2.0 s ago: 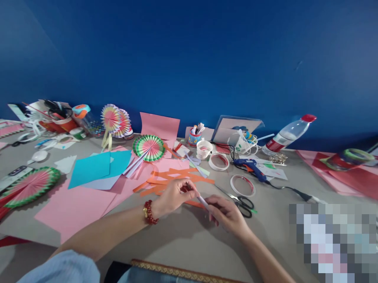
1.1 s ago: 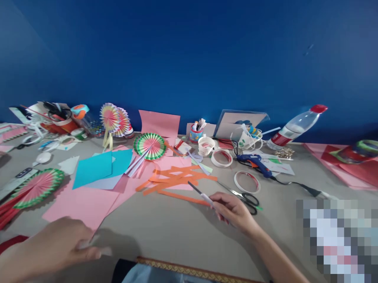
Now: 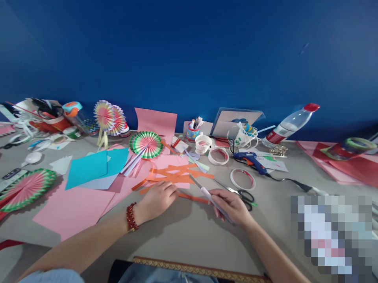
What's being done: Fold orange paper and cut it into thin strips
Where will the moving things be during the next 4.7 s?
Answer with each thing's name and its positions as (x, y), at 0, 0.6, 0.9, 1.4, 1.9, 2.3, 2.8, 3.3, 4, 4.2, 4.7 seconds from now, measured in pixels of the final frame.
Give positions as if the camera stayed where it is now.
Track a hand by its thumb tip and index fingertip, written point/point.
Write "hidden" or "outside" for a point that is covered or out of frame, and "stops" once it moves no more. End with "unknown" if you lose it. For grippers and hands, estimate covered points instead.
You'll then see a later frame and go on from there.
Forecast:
white craft knife: (210, 197) (210, 193) (213, 193) (223, 205) (207, 205) (214, 199) (213, 198) (211, 198) (210, 200) stops
folded orange paper strip: (183, 196) (179, 198) (185, 202) (181, 202) (179, 198) (181, 197) (184, 197) (190, 197) (191, 195) stops
left hand: (174, 194)/(176, 194) (173, 194)/(173, 194) (183, 205)/(183, 203) (179, 201)/(179, 205) (181, 195)/(181, 199) (183, 195)/(185, 198) (180, 197)/(185, 201) (187, 211)/(192, 198) (188, 232)/(197, 195) stops
right hand: (212, 195)/(207, 201) (212, 195)/(206, 191) (218, 197)/(208, 191) (232, 212)/(221, 204) (224, 211)/(213, 206) (226, 204)/(215, 198) (225, 201)/(215, 197) (224, 200)/(213, 197) (224, 203)/(212, 199) (223, 205)/(211, 200) (223, 207)/(211, 202)

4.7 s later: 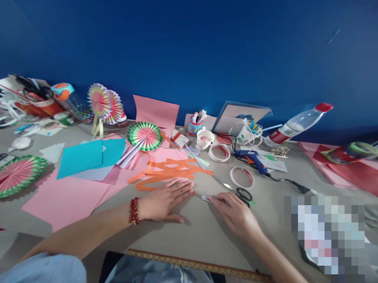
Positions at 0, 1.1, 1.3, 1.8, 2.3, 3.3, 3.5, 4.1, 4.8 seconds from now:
folded orange paper strip: (193, 193) (191, 193) (191, 193) (191, 193) (190, 192) (182, 191) (182, 191) (181, 194) (185, 195)
right hand: (221, 204)/(208, 198) (221, 206)/(208, 200) (223, 208)/(210, 202) (220, 210)/(209, 204) (219, 212)/(207, 206) stops

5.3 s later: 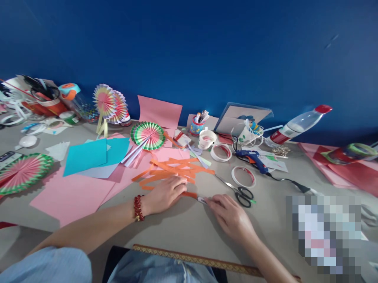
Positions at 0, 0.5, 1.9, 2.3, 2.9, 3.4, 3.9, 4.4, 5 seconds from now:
folded orange paper strip: (188, 193) (192, 194) hidden (192, 195) (189, 194) (189, 195) (189, 195) (189, 195) (198, 192)
left hand: (184, 194)/(187, 192) (178, 225)/(193, 192) unknown
right hand: (216, 206)/(205, 201) (215, 206)/(205, 201) (217, 214)/(205, 206) (216, 216)/(204, 209) (217, 214)/(205, 207) (213, 212)/(201, 205) (213, 212)/(201, 206) (213, 214)/(202, 208) (217, 209)/(208, 203)

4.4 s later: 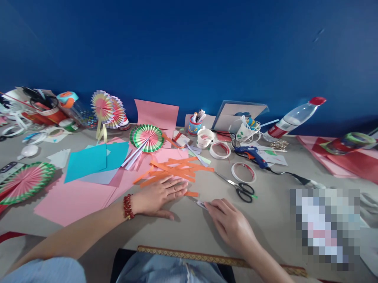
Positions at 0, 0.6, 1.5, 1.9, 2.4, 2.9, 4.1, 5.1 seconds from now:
white craft knife: (202, 204) (209, 199) (205, 197) (205, 198) (205, 198) (205, 199) (203, 198) (200, 198)
folded orange paper strip: (191, 194) (199, 190) (196, 190) stops
left hand: (175, 220)/(189, 191) (186, 224)/(197, 188) (179, 221)/(190, 189) stops
right hand: (216, 212)/(204, 206) (220, 206)/(210, 201) (218, 203)/(207, 198) (219, 204)/(207, 198) (218, 203)/(207, 199) (217, 205)/(207, 200) (215, 204)/(206, 200) (213, 204)/(204, 200)

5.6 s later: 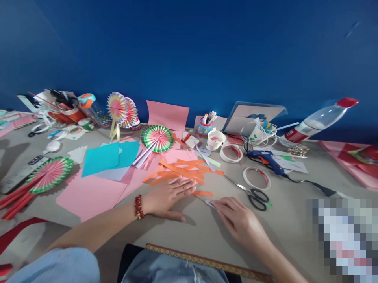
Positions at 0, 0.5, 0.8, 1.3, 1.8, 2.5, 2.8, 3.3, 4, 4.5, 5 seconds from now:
white craft knife: (210, 204) (207, 202) (204, 200) (207, 204) (207, 204) (201, 200) (201, 200) (202, 202) (201, 202) (201, 198) (201, 198)
left hand: (186, 221)/(196, 187) (182, 223)/(194, 190) (182, 223)/(194, 190) (182, 223)/(194, 190) (180, 224)/(192, 188) (176, 228)/(188, 192) (175, 228)/(188, 191) unknown
right hand: (222, 210)/(211, 205) (219, 209)/(209, 203) (218, 208)/(207, 203) (220, 211)/(209, 205) (221, 212)/(209, 206) (214, 208)/(204, 202) stops

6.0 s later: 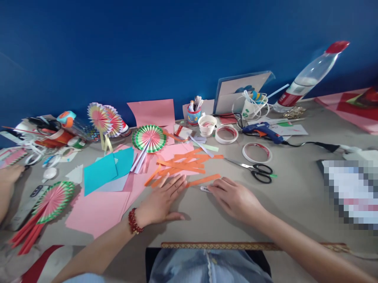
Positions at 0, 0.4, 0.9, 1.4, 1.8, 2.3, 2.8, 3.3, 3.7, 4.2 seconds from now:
folded orange paper strip: (203, 181) (202, 181) (203, 182) (202, 178) (200, 174) stops
left hand: (186, 220)/(189, 182) (186, 219)/(189, 183) (187, 220)/(189, 182) (186, 223)/(190, 184) (182, 191)/(192, 179) stops
right hand: (217, 193)/(209, 191) (215, 193)/(206, 192) (217, 195)/(209, 193) (217, 192)/(209, 190) (217, 191)/(207, 190) (215, 189)/(205, 188) (217, 189)/(207, 188) (212, 187)/(203, 187) stops

